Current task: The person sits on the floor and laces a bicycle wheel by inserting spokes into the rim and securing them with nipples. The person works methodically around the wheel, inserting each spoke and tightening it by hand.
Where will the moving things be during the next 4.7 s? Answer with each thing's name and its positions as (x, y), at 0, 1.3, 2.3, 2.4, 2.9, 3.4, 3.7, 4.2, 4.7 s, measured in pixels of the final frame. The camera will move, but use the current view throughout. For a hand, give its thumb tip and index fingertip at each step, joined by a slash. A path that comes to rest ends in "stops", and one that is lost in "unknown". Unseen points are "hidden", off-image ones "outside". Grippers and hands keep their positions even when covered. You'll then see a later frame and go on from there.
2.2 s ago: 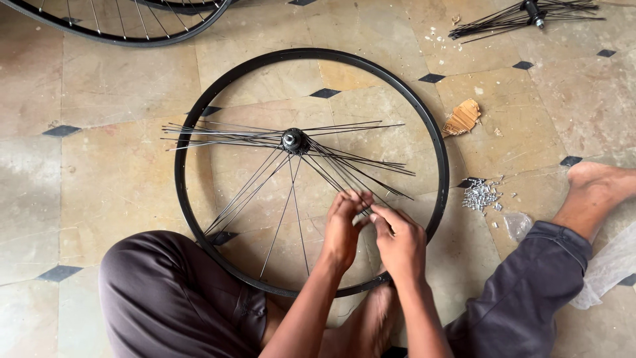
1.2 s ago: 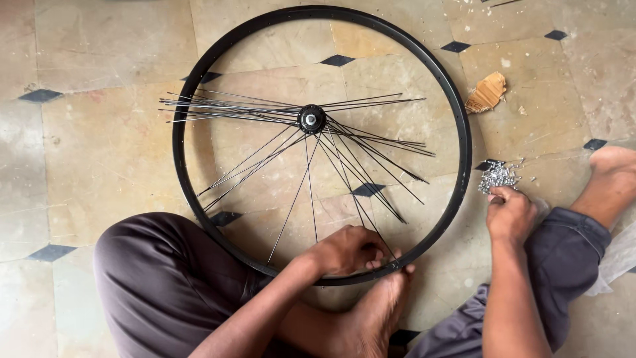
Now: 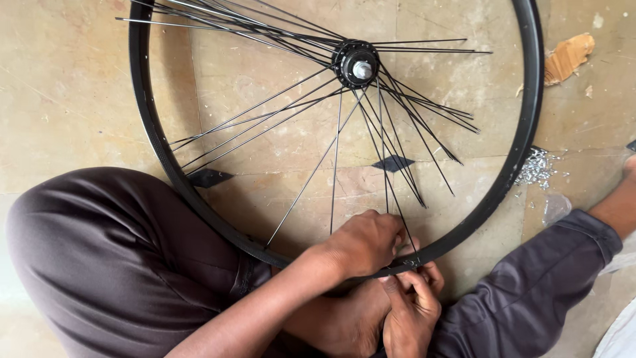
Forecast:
partly laced black bicycle wheel: (345, 80) (348, 80) (340, 75) (338, 74) (337, 71) (337, 70) (338, 69) (342, 68) (345, 73)
left hand: (401, 250)/(399, 238) (401, 247)/(396, 236) (390, 255)/(391, 230) (386, 245)/(386, 224) (387, 238)/(385, 218) (387, 238)/(386, 218) (388, 240)/(384, 210) (380, 237)/(389, 208) (362, 242)/(358, 223)
right hand: (385, 277)/(395, 268) (387, 272)/(399, 266) (383, 261)/(394, 256) (381, 260)/(392, 255) (378, 258)/(389, 253) (379, 257)/(388, 252) (381, 255)/(408, 243) (392, 261)/(412, 233) (494, 236)/(497, 227)

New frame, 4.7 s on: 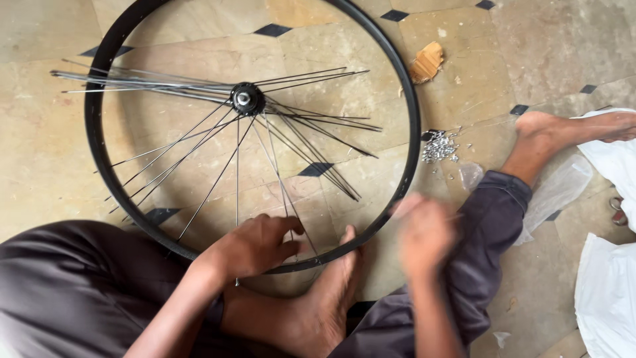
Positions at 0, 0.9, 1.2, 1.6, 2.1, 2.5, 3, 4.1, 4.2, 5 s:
left hand: (302, 243)/(299, 230) (340, 225)/(339, 220) (340, 224)/(339, 220) (341, 225)/(337, 223) (340, 226)/(335, 224) (339, 224)/(335, 222) (342, 224)/(334, 221) (337, 242)/(350, 232) (342, 239)/(353, 230) (340, 237)/(347, 225)
right hand: (407, 209)/(405, 200) (360, 255)/(380, 239) (358, 254)/(389, 233) (355, 254)/(388, 232) (352, 251)/(381, 229) (353, 250)/(384, 229) (355, 252)/(385, 232) (356, 249)/(379, 229) (355, 250)/(377, 229) (345, 237)/(382, 209)

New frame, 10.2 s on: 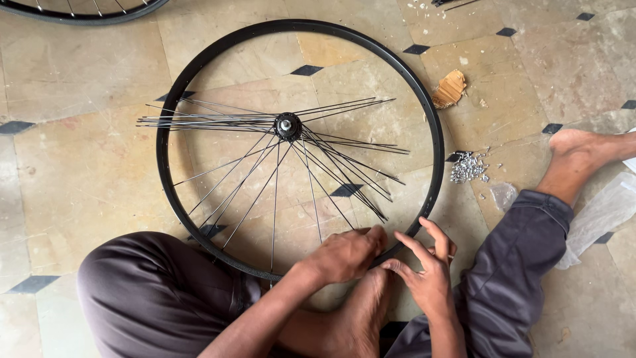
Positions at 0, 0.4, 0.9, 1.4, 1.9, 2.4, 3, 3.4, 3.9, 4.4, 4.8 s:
left hand: (378, 258)/(382, 241) (379, 253)/(378, 238) (377, 269)/(377, 243) (369, 265)/(371, 247) (350, 249)/(348, 233) (324, 151)/(308, 144) (325, 143)/(311, 133) (326, 147)/(324, 151) (365, 186)/(375, 182) (381, 196)/(382, 186) (382, 206)/(379, 205)
right hand: (385, 264)/(399, 235) (385, 259)/(396, 238) (383, 261)/(393, 241) (377, 263)/(387, 242) (354, 276)/(373, 255) (341, 283)/(358, 267) (398, 185)/(397, 174) (358, 208)/(351, 210) (413, 174)/(409, 165) (243, 106)/(267, 65) (238, 76)/(266, 74)

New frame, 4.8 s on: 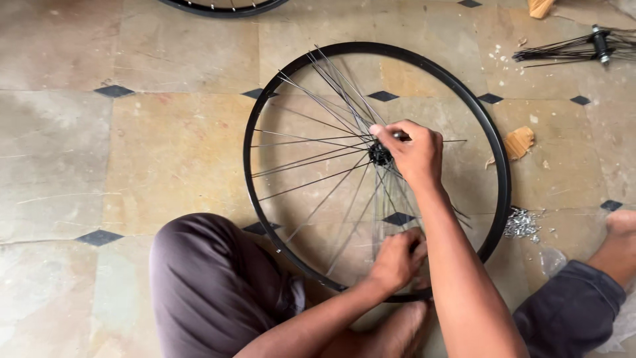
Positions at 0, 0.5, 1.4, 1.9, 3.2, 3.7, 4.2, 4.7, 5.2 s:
left hand: (432, 245)/(426, 242) (422, 284)/(421, 285) (405, 297)/(411, 296) (419, 306)/(423, 301) (428, 306)/(427, 297) (428, 306)/(428, 297) (426, 307)/(426, 298) (425, 302)/(427, 296) (427, 299)/(426, 289)
right hand: (353, 100)/(373, 102) (518, 165)/(524, 154) (478, 309)/(479, 295) (428, 345)/(432, 335) (427, 332)/(459, 318) (427, 330)/(462, 316) (425, 326)/(486, 315) (423, 322)/(479, 309) (432, 321)/(472, 303)

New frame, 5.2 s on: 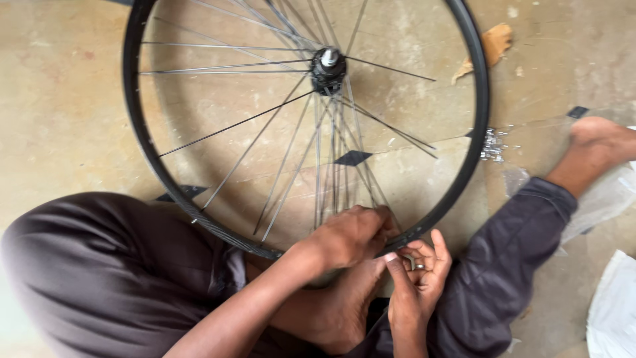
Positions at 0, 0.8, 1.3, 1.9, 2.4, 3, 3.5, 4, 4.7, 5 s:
partly laced black bicycle wheel: (318, 87) (316, 85) (315, 84) (300, 90) (300, 89) (301, 85) (305, 84) stops
left hand: (388, 239)/(387, 227) (385, 232)/(382, 214) (378, 239)/(375, 235) (352, 247)/(347, 243) (360, 247)/(356, 232) (403, 221)/(405, 211) (398, 199)/(392, 209) (398, 213)/(388, 207) (398, 200)/(389, 207) (398, 200)/(388, 206)
right hand: (394, 256)/(434, 233) (473, 154)/(472, 150) (431, 231)/(437, 225) (414, 238)/(423, 232) (408, 237)/(421, 227) (410, 237)/(432, 226) (408, 236)/(433, 227) (409, 234)/(434, 223) (405, 235)/(410, 226) (404, 236)/(410, 228)

